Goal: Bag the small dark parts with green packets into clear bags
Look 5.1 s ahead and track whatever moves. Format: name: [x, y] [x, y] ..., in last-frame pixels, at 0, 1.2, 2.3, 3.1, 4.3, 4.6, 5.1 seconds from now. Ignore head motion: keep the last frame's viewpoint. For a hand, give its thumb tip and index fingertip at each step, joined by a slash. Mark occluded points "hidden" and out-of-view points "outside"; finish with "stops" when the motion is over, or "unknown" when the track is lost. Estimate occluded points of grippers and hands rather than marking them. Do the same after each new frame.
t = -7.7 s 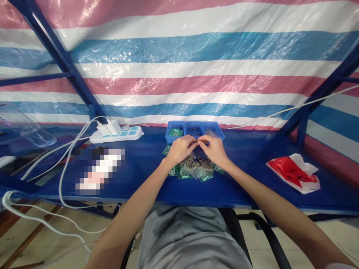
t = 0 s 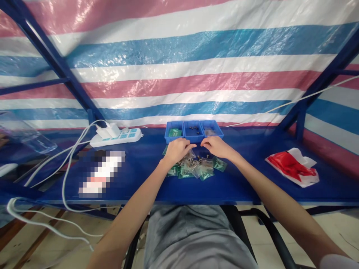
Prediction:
small dark part: [201, 145] [197, 144] [194, 142] [197, 141] hidden hidden hidden
left hand: [195, 146]/[188, 150] [195, 147]/[194, 148] [193, 145]/[194, 144] [195, 143]/[195, 143] [180, 145]/[184, 140] [181, 147]/[182, 145] [183, 142]/[186, 139]
right hand: [206, 144]/[200, 148] [199, 143]/[198, 144] [195, 144]/[193, 144] [198, 142]/[197, 142] [198, 146]/[195, 146] [191, 156]/[186, 153] [190, 159]/[185, 156]

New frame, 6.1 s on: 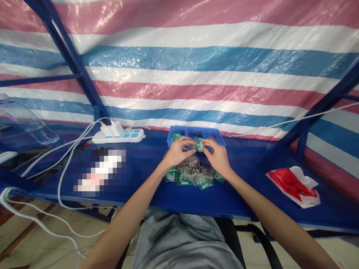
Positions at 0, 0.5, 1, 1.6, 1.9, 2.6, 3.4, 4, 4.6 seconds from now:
green packet in clear bag: [199, 144] [196, 146] [197, 149] [197, 144] [198, 144] [197, 139] [178, 136] stops
left hand: [195, 150]/[197, 144] [194, 147]/[194, 145] [194, 152]/[198, 145] [194, 149]/[199, 140] [194, 148]/[196, 139] [193, 144]/[196, 138] [180, 140]/[180, 139] [189, 151]/[193, 149] [194, 154]/[198, 150]
right hand: [204, 148]/[201, 142] [199, 148]/[200, 148] [201, 146]/[203, 155] [205, 146]/[201, 142] [199, 150]/[196, 149] [202, 148]/[198, 142] [195, 159]/[194, 157] [197, 155]/[198, 155] [199, 149]/[200, 148]

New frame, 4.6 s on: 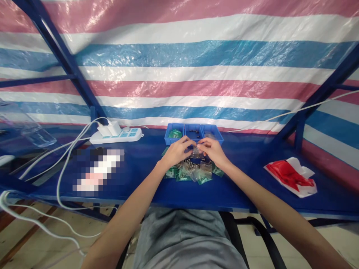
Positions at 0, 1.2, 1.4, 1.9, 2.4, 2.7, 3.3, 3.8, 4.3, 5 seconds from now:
small clear bag: [197, 149] [196, 146] [195, 144] [196, 143] [195, 144] [194, 140] [208, 137] [209, 136] hidden hidden
small clear bag: hidden hidden hidden hidden hidden [195, 154] [195, 154] [195, 155] [195, 148] [194, 146]
left hand: [191, 151]/[195, 147] [192, 148]/[196, 146] [192, 145]/[194, 145] [193, 147]/[194, 141] [190, 145]/[194, 142] [189, 146]/[194, 137] [189, 148]/[192, 144] [188, 151]/[191, 149] [192, 149]/[196, 143] [191, 145]/[193, 144]
right hand: [196, 146]/[198, 145] [198, 143]/[196, 142] [200, 146]/[196, 143] [197, 143]/[196, 148] [199, 139]/[196, 145] [201, 139]/[198, 142] [209, 140]/[209, 135] [198, 154]/[198, 154] [198, 146]/[199, 147] [196, 147]/[195, 148]

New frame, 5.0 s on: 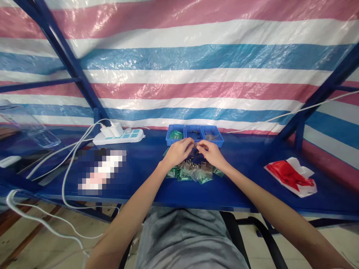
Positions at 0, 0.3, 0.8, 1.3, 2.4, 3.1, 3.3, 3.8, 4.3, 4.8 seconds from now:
small clear bag: [195, 146] [195, 145] [196, 145] [197, 145] [204, 133] [212, 135] stops
right hand: [198, 147]/[197, 148] [198, 146]/[199, 148] [198, 144]/[198, 142] [198, 144]/[198, 148] [208, 137]/[205, 136] [198, 155]/[194, 155] [199, 154]/[195, 156] [199, 150]/[197, 150] [197, 150]/[196, 149] [197, 152]/[195, 152]

